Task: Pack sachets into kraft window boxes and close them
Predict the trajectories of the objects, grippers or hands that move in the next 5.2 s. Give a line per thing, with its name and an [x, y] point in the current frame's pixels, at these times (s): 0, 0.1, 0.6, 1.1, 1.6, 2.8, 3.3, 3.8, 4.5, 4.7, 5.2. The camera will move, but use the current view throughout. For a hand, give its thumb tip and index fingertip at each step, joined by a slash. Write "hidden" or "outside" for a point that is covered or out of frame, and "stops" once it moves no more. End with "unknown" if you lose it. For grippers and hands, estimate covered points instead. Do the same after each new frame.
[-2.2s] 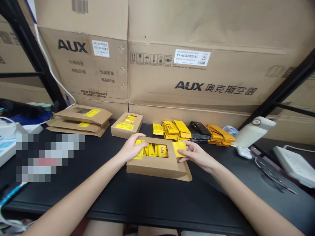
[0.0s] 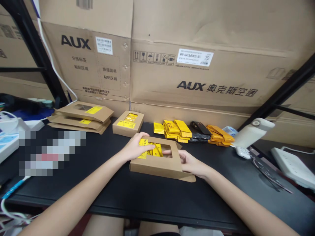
yellow sachet: [158, 128] [158, 128] [158, 128] [158, 128] [158, 128] [158, 128] [157, 128] [179, 121] [188, 139] [185, 140] [186, 136]
right hand: [171, 168]/[162, 153] [171, 168]/[162, 153] [171, 168]/[162, 155] [171, 167]/[162, 155] [172, 169]/[161, 156] [164, 133]/[163, 130] [159, 132]/[153, 128] [182, 127]/[185, 118] [194, 139]/[193, 139] [189, 141]/[189, 140] [187, 142]/[189, 131]

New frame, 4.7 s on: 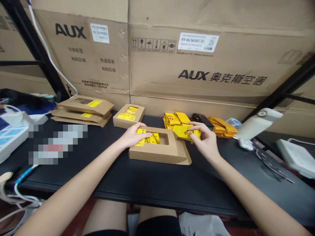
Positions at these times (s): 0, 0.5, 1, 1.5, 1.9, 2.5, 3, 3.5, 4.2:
kraft window box: [156, 146] [156, 146] [156, 146] [156, 146] [159, 149] [159, 149] [159, 149] [159, 151] [160, 153]
yellow sachet: [186, 132] [186, 127] [189, 137] [177, 140] [167, 142] [167, 143] [166, 143] [167, 145] [167, 146]
left hand: [152, 135]/[147, 129] [151, 134]/[147, 129] [148, 129]/[147, 129] [145, 129]/[147, 129] [143, 128]/[148, 129] [144, 129]/[148, 130] [146, 132]/[149, 131] [152, 139]/[148, 132] [154, 141]/[147, 135]
right hand: [190, 132]/[189, 132] [187, 133]/[190, 123] [191, 131]/[192, 129] [177, 147]/[178, 142] [172, 158]/[168, 148] [177, 162]/[166, 149] [173, 156]/[166, 147] [173, 156]/[166, 147] [172, 152]/[165, 140]

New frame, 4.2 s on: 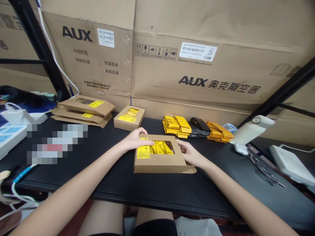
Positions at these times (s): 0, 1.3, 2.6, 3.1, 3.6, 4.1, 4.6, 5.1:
kraft window box: [160, 155] [168, 134] [179, 128] [183, 122] [177, 132] [176, 132] [173, 132] [173, 132]
right hand: [171, 154]/[165, 142] [180, 133]/[173, 140] [184, 118]/[181, 121] [198, 105]/[193, 105] [185, 130]/[174, 118] [185, 133]/[171, 118] [181, 129]/[171, 123] [180, 126]/[176, 131]

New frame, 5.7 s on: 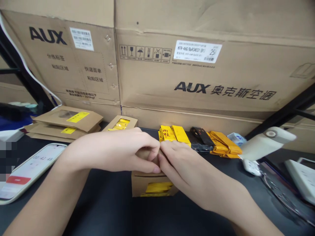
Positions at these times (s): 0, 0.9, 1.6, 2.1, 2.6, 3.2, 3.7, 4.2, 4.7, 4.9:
kraft window box: [155, 176] [154, 175] [155, 175] [155, 174] [142, 165] [130, 140] [136, 135] [137, 137] [140, 138] [141, 138]
left hand: [160, 169]/[142, 163] [159, 177]/[152, 171] [161, 171]/[155, 172] [152, 174]/[151, 170] [129, 157]/[130, 147] [135, 131]/[124, 121] [144, 124]/[133, 117] [130, 148]/[140, 115] [125, 135]/[134, 121] [128, 137]/[145, 119]
right hand: [167, 163]/[160, 165] [159, 151]/[159, 159] [159, 151]/[160, 160] [159, 152]/[161, 161] [158, 152]/[149, 141] [161, 152]/[152, 143] [160, 154]/[152, 145] [161, 154]/[152, 139] [154, 154]/[145, 130] [155, 154]/[146, 131]

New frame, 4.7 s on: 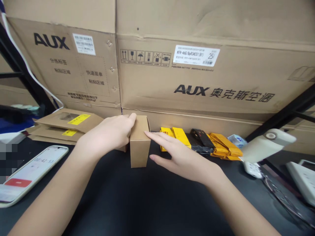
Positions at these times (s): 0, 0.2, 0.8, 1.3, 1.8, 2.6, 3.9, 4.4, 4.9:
kraft window box: [140, 140] [141, 141] [142, 141] [143, 142] [144, 143] [144, 144] [145, 146] stops
left hand: [125, 137]/[135, 123] [129, 139]/[145, 121] [128, 139]/[151, 123] [131, 140]/[150, 123] [130, 138]/[149, 124] [128, 138]/[147, 126] [132, 139]/[147, 127] stops
right hand: [154, 156]/[145, 133] [155, 156]/[146, 133] [156, 159]/[149, 133] [156, 159]/[150, 133] [155, 158]/[150, 133] [156, 159]/[150, 135] [158, 157]/[152, 138] stops

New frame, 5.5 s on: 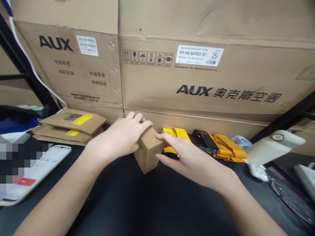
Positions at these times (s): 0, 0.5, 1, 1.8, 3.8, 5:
kraft window box: [147, 147] [149, 149] [151, 152] [150, 155] [143, 167] [150, 146]
left hand: [135, 141]/[149, 129] [137, 142]/[150, 131] [146, 147]/[152, 133] [147, 154]/[149, 136] [145, 145]/[150, 143] [138, 159]/[146, 143]
right hand: [160, 157]/[156, 140] [151, 154]/[160, 141] [164, 155]/[164, 140] [166, 151]/[162, 139] [167, 135]/[166, 131] [168, 134]/[166, 130]

